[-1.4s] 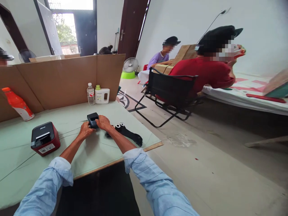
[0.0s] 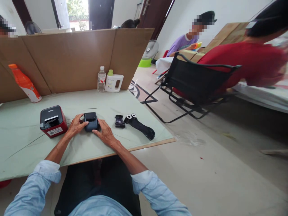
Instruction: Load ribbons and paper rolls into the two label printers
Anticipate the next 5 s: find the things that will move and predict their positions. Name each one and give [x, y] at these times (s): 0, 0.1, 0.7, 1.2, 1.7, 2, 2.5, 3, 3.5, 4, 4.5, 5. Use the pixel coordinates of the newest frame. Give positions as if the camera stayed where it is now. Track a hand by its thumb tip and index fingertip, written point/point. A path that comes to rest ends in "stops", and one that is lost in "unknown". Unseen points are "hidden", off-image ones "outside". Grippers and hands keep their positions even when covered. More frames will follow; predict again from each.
left hand: [88, 122]/[85, 114] [88, 121]/[85, 113] [86, 115]/[88, 113] [88, 119]/[88, 113] [87, 120]/[87, 117] [85, 120]/[86, 117] [83, 120]/[87, 118] [83, 121]/[87, 119] [83, 124]/[88, 122] [84, 121]/[85, 121] [85, 121]/[86, 115] [85, 121]/[87, 114]

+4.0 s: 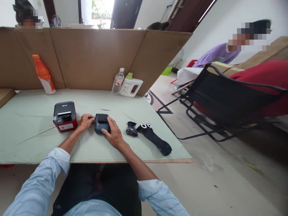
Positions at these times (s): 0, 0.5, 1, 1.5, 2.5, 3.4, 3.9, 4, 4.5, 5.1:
white paper roll with dark end strip: hidden hidden hidden hidden hidden [103, 119] [103, 118] [103, 118] [120, 134] [128, 133]
left hand: [94, 119]/[95, 120] [96, 119]/[97, 113] [95, 120]/[98, 113] [95, 120]/[98, 113] [95, 120]/[101, 112] [101, 111]/[101, 108] [102, 107]/[101, 108] [102, 108]/[101, 108] [102, 108]/[102, 108] [103, 113]/[102, 108]
right hand: [102, 129]/[106, 117] [101, 126]/[103, 117] [102, 125]/[103, 117] [102, 125]/[103, 117] [104, 122]/[103, 118] [104, 125]/[103, 120] [107, 119]/[103, 121] [108, 119]/[104, 120] [125, 123]/[122, 124] [101, 129]/[110, 119]

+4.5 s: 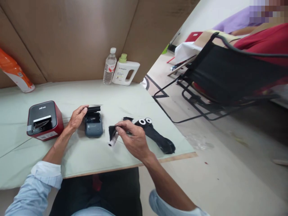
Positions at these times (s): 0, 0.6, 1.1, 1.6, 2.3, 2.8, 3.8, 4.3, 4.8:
small blue-gray label printer with black lid: [94, 124] [94, 125] [92, 124] [96, 150] [80, 171] [72, 200] outside outside outside
white paper roll with dark end strip: [113, 139] [123, 133] stops
left hand: [89, 108]/[90, 107] [91, 114]/[90, 107] [92, 119]/[89, 111] [87, 154]/[85, 129] [66, 181]/[78, 150] outside/[81, 164] outside/[85, 214] outside outside
right hand: [117, 127]/[114, 128] [90, 134]/[100, 119] [88, 135]/[100, 116] [97, 174]/[104, 135] [83, 200]/[93, 151] outside/[79, 190] outside unknown

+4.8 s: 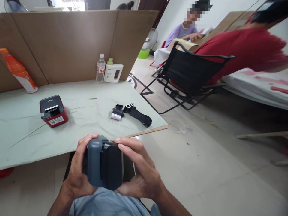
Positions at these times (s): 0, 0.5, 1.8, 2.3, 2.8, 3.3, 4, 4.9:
left hand: [103, 168]/[93, 137] [105, 174]/[93, 138] [105, 171]/[92, 138] [118, 189]/[91, 139] [119, 190]/[92, 139] [118, 191]/[92, 139] [121, 201]/[91, 140] [120, 187]/[91, 137]
right hand: [108, 177]/[117, 146] [107, 178]/[115, 146] [105, 180]/[114, 146] [109, 181]/[113, 144] [108, 182]/[113, 145] [108, 184]/[112, 145] [106, 188]/[112, 146] [109, 189]/[112, 139]

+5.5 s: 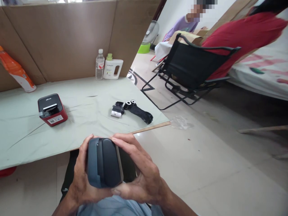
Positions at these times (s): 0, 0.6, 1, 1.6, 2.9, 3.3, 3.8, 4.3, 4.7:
small blue-gray label printer with black lid: [105, 163] [103, 163] [103, 165] [106, 164] [104, 158] [102, 157] [101, 157] [103, 154] [103, 155]
left hand: [119, 188]/[90, 137] [119, 187]/[89, 135] [118, 187]/[89, 137] [114, 183]/[91, 140] [112, 178]/[100, 145] [115, 183]/[98, 143] [114, 183]/[96, 141] [115, 177]/[98, 140] [117, 181]/[99, 140]
right hand: [107, 186]/[110, 140] [105, 184]/[109, 140] [107, 185]/[111, 143] [106, 183]/[111, 143] [102, 177]/[107, 137] [102, 173]/[105, 136] [101, 176]/[104, 135] [111, 169]/[112, 136] [111, 169]/[111, 137]

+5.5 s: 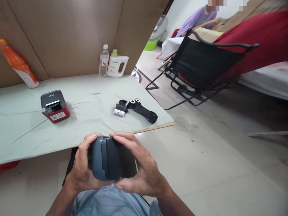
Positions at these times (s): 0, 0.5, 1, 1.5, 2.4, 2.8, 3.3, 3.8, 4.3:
small blue-gray label printer with black lid: [108, 158] [114, 163] [115, 167] [115, 167] [115, 167] [115, 167] [115, 167] [114, 165] [113, 164]
left hand: [120, 184]/[95, 137] [125, 193]/[104, 138] [125, 196]/[107, 144] [123, 192]/[106, 144] [123, 189]/[105, 144] [123, 188]/[105, 145] [123, 190]/[105, 144] [122, 189]/[108, 145] [122, 187]/[107, 143]
right hand: [110, 184]/[112, 138] [124, 194]/[107, 147] [124, 195]/[111, 157] [119, 200]/[122, 147] [116, 189]/[120, 147] [116, 189]/[121, 147] [115, 189]/[121, 147] [113, 187]/[118, 145] [113, 185]/[117, 143]

